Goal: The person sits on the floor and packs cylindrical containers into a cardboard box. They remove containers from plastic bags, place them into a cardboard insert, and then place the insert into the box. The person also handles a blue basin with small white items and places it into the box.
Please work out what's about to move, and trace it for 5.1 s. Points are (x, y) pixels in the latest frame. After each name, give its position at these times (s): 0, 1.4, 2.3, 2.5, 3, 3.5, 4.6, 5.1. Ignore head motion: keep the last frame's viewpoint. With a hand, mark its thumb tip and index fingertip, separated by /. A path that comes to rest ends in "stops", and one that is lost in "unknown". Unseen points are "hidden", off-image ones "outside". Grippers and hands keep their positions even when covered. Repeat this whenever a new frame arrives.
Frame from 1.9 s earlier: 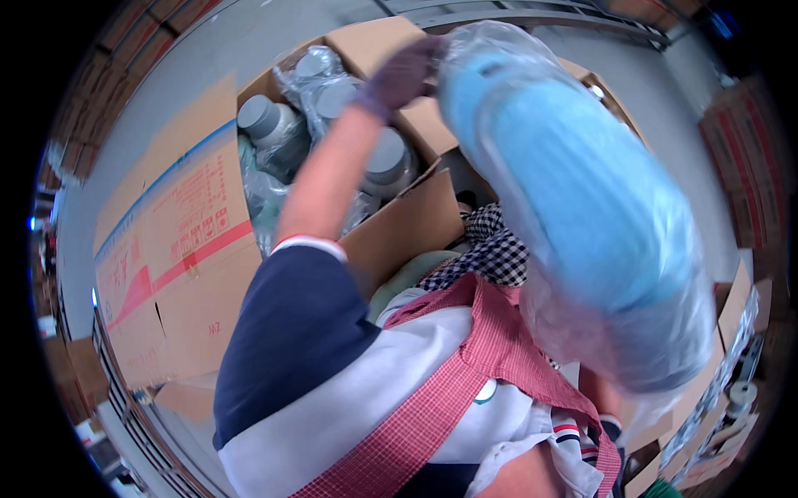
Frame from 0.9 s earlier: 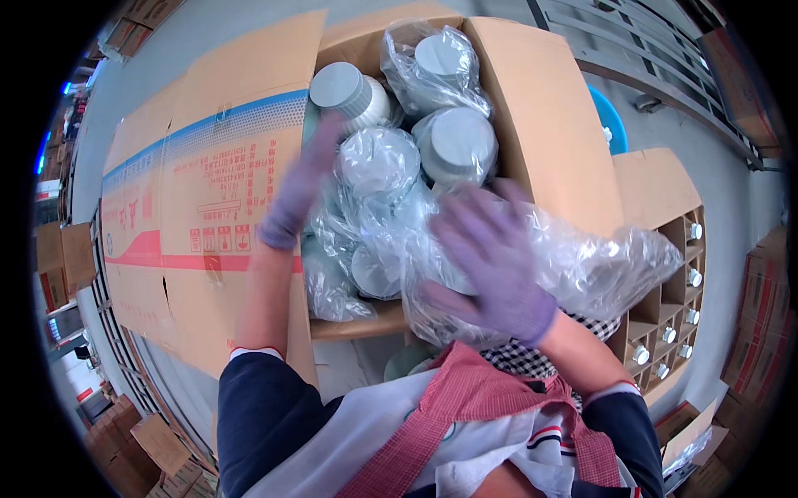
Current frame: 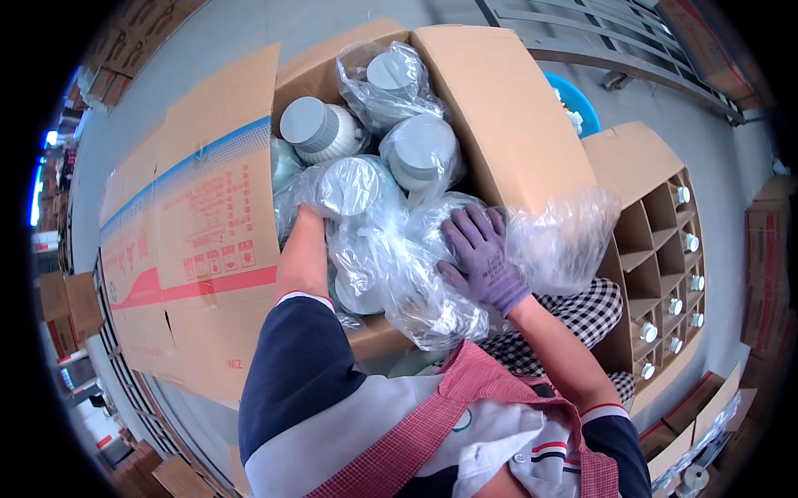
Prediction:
grey thermos shell: (322, 132) (646, 408) (724, 381) (724, 381) (724, 381) (680, 421) (694, 417) (681, 423)
grey thermos base cap: hidden (699, 384) (723, 354) (721, 322) (670, 312) hidden (695, 350) (677, 370)
silver glass thermos liner: hidden (684, 203) (684, 203) (684, 203) (697, 220) (747, 360) hidden hidden
clear plastic bag: hidden (648, 311) (678, 297) stops
loose crumpled plastic bags: (524, 255) (565, 222) stops
left hand: (345, 194)/(339, 168) (651, 277)/(670, 267) (741, 346)/(755, 304) (749, 308)/(752, 294) (701, 217)/(713, 207) (774, 342)/(782, 325) (708, 373)/(723, 361) (692, 413)/(705, 386)
right hand: (444, 266)/(449, 224) (709, 391)/(701, 370) (725, 367)/(720, 334) (726, 328)/(724, 308) (692, 328)/(690, 320) (726, 382)/(741, 349) (730, 392)/(723, 363) (708, 400)/(698, 383)

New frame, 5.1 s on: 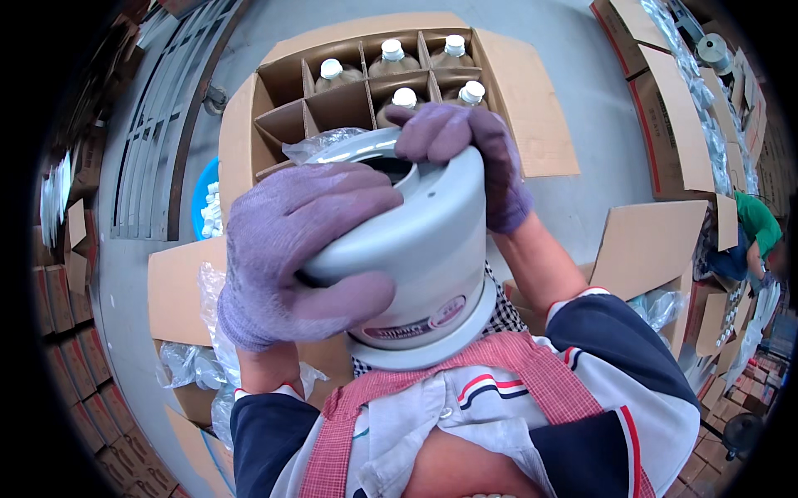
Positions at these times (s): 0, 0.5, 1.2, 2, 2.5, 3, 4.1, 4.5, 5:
grey thermos shell: (418, 305) (374, 337) (450, 438) (429, 295) (429, 295) (388, 282) (612, 468) (604, 467) (618, 433)
grey thermos base cap: (393, 205) (380, 152) (630, 263) (460, 147) (460, 147) (340, 116) hidden hidden hidden
clear plastic bag: (318, 146) (318, 146) (318, 146) (315, 59) (397, 198) (373, 231) (604, 468) (595, 464) (608, 429)
blue thermos shell: hidden hidden hidden hidden hidden hidden (639, 334) (623, 325) (688, 295)
clear plastic bag: hidden hidden hidden hidden hidden hidden (646, 334) (630, 325) (692, 297)
left hand: (390, 288)/(380, 196) (314, 233)/(345, 156) (551, 427)/(560, 397) (275, 122)/(280, 84) (344, 374)/(327, 346) (310, 266)/(313, 252) (644, 324)/(635, 310) (608, 331)/(603, 314) (673, 275)/(673, 260)
right hand: (487, 120)/(429, 158) (443, 65)/(376, 94) (645, 244)/(602, 237) (426, 50)/(414, 48) (512, 298)/(493, 272) (456, 268)/(426, 252) (590, 445)/(591, 461) (575, 438)/(584, 450) (594, 421)/(598, 427)

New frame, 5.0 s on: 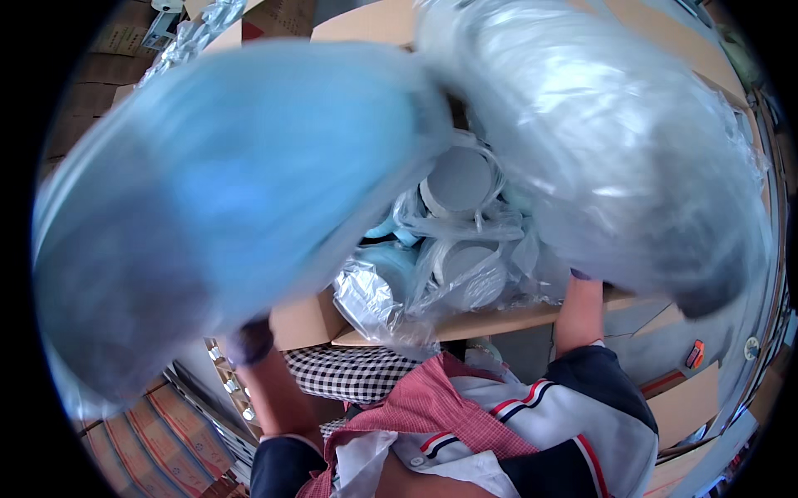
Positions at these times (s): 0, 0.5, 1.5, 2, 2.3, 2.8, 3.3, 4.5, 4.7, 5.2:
grey thermos shell: (605, 149) (371, 160) (431, 102) hidden hidden hidden hidden hidden hidden hidden
clear plastic bag: (605, 149) (349, 228) (420, 121) hidden hidden hidden hidden hidden hidden hidden
blue thermos shell: (243, 199) (209, 413) (301, 438) (277, 424) (283, 429) (269, 434) (268, 427) (276, 412) (287, 418) (288, 408)
grey thermos base cap: hidden (168, 491) (231, 447) (208, 431) (223, 447) (222, 451) (218, 449) hidden hidden (239, 401)
clear plastic bag: (231, 218) (214, 415) (294, 433) (290, 439) (298, 449) (323, 436) stops
silver glass thermos liner: (255, 406) (255, 406) (255, 406) (255, 406) (255, 406) (255, 406) (255, 406) (192, 429) (216, 440) (267, 397)
left hand: (226, 284)/(223, 261) (235, 467)/(220, 449) (235, 475)/(230, 468) (299, 446)/(252, 439) (300, 486)/(286, 475) (225, 464)/(214, 433) (220, 452)/(206, 438) (209, 463)/(179, 465) (202, 476)/(179, 457) (242, 414)/(232, 402)
right hand: (578, 185)/(598, 167) (342, 193)/(345, 155) (411, 78)/(403, 30) (182, 391)/(174, 373) (220, 438)/(216, 418) (209, 434)/(203, 415) (185, 410)/(200, 401) (167, 408)/(179, 406) (198, 426)/(202, 408) (209, 347)/(222, 346)

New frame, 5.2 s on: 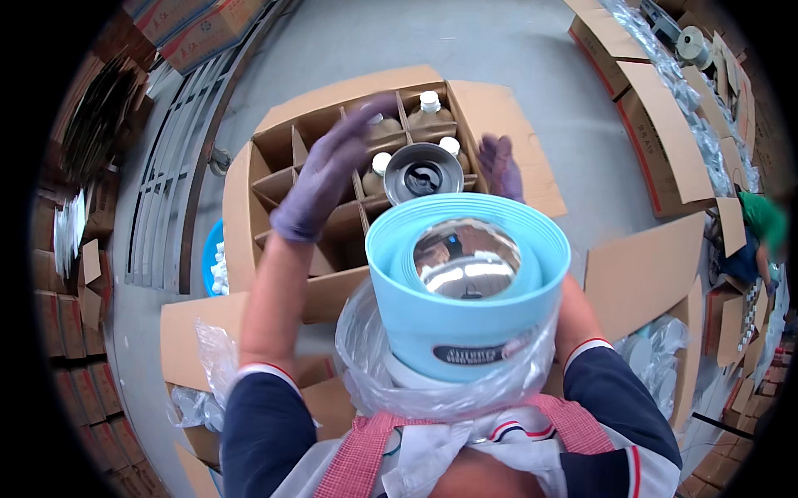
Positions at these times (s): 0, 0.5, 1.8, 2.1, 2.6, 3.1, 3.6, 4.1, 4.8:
blue thermos shell: (464, 305) (453, 318) (460, 307) (469, 314) (491, 458) (521, 407) (573, 378) (534, 270) (221, 492)
grey thermos base cap: (423, 177) (466, 204) (461, 232) (486, 289) outside (603, 469) (656, 396) (649, 202) hidden
clear plastic bag: (436, 386) (436, 386) (436, 386) (436, 386) (436, 386) (436, 386) (496, 413) (520, 279) (218, 482)
left hand: (397, 181)/(405, 151) (378, 256)/(414, 129) (366, 196)/(425, 148) (443, 284)/(464, 219) outside (530, 483)/(587, 440) (507, 466)/(570, 392) (461, 326)/(480, 273) outside/(257, 495)
right hand: (511, 137)/(477, 138) (580, 130)/(487, 137) (608, 155)/(475, 168) (551, 205)/(491, 192) (626, 437)/(595, 441) (651, 388)/(621, 396) (659, 354)/(658, 330) (647, 232)/(648, 207) (267, 349)/(266, 340)

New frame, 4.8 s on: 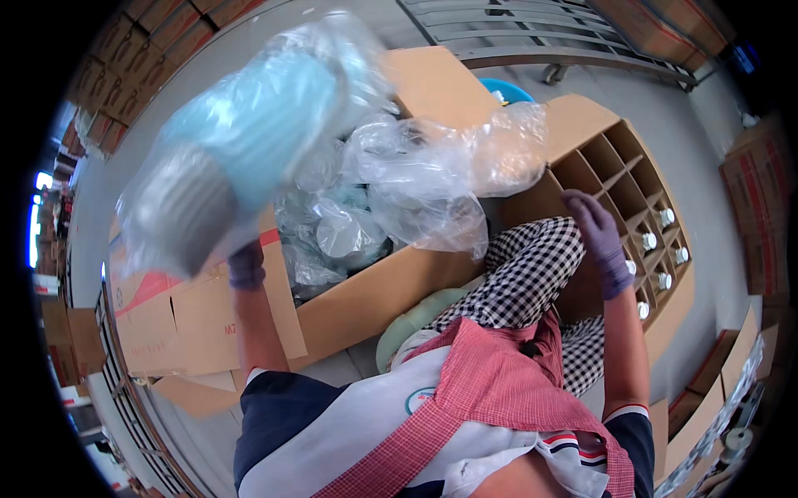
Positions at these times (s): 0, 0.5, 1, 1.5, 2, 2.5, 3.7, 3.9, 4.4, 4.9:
blue thermos shell: (243, 143) (319, 205) (319, 172) (319, 172) (319, 172) hidden hidden hidden hidden hidden
clear plastic bag: (256, 137) (319, 200) (317, 174) (317, 174) (317, 174) hidden hidden hidden hidden hidden
grey thermos shell: hidden (357, 91) (357, 91) (340, 107) (293, 81) (673, 295) (627, 284) (620, 283) (626, 295) (618, 285)
grey thermos base cap: hidden hidden hidden hidden (381, 80) (765, 250) (709, 258) (704, 254) (711, 270) (693, 268)
clear plastic bag: hidden (351, 100) (351, 100) (336, 103) (275, 74) (640, 310) (664, 280) stops
silver glass thermos liner: (624, 274) (624, 274) (624, 274) (624, 274) (624, 274) (624, 274) (624, 274) (624, 274) (615, 280) (607, 286)
loose crumpled plastic bags: (455, 174) (457, 183) (430, 167) (414, 204) (411, 194) (455, 144) stops
left hand: (273, 211)/(272, 193) (289, 177)/(286, 176) (391, 196)/(403, 188) (379, 121)/(384, 111) (288, 42)/(288, 25) (571, 186)/(573, 174) (709, 206)/(695, 207) (683, 173)/(670, 165) (722, 211)/(712, 185) (600, 288)/(617, 281)
right hand: (575, 204)/(567, 196) (441, 199)/(443, 160) (410, 186)/(408, 148) (401, 206)/(399, 177) (390, 213)/(378, 177) (748, 284)/(746, 264) (712, 271)/(686, 250) (709, 263)/(702, 234) (705, 260)/(701, 242) (689, 281)/(696, 277)

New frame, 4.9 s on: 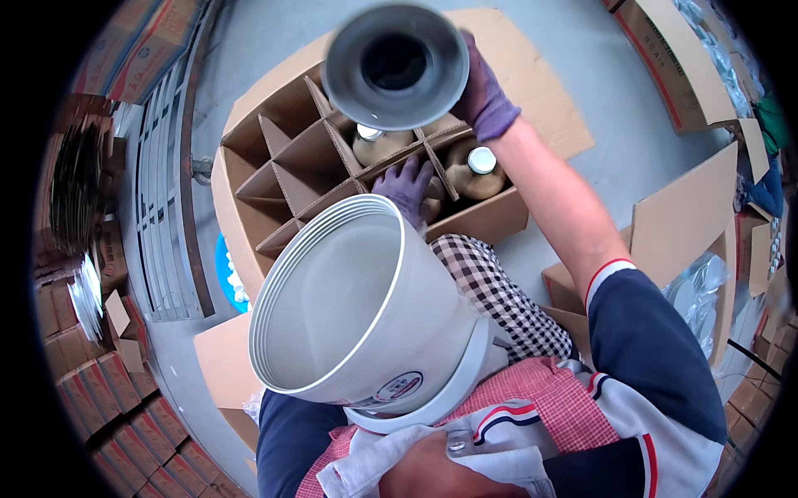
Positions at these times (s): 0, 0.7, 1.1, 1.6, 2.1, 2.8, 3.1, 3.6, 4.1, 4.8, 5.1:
grey thermos shell: (374, 317) (374, 317) (368, 353) (351, 336) (378, 355) (369, 368) (366, 377) (486, 493) outside (418, 465) (418, 465)
grey thermos base cap: (395, 65) (456, 142) (456, 142) (357, 82) (265, 292) (268, 340) (270, 330) (594, 473) outside (357, 347) (357, 347)
clear plastic bag: (330, 464) (330, 464) (330, 464) (330, 464) (330, 464) (330, 464) (330, 464) (330, 464) (330, 464) (226, 461) (222, 190)
silver glass thermos liner: (428, 199) (195, 100) (243, 284) (329, 294) hidden hidden hidden hidden hidden hidden hidden
right hand: (429, 60)/(424, 39) (268, 27)/(206, 60) (335, 307)/(287, 178) (356, 76)/(346, 53) (287, 123)/(267, 201) (291, 350)/(266, 300) (234, 340)/(250, 266) (607, 459)/(533, 496) outside (64, 140)/(98, 135) (316, 93)/(316, 97)

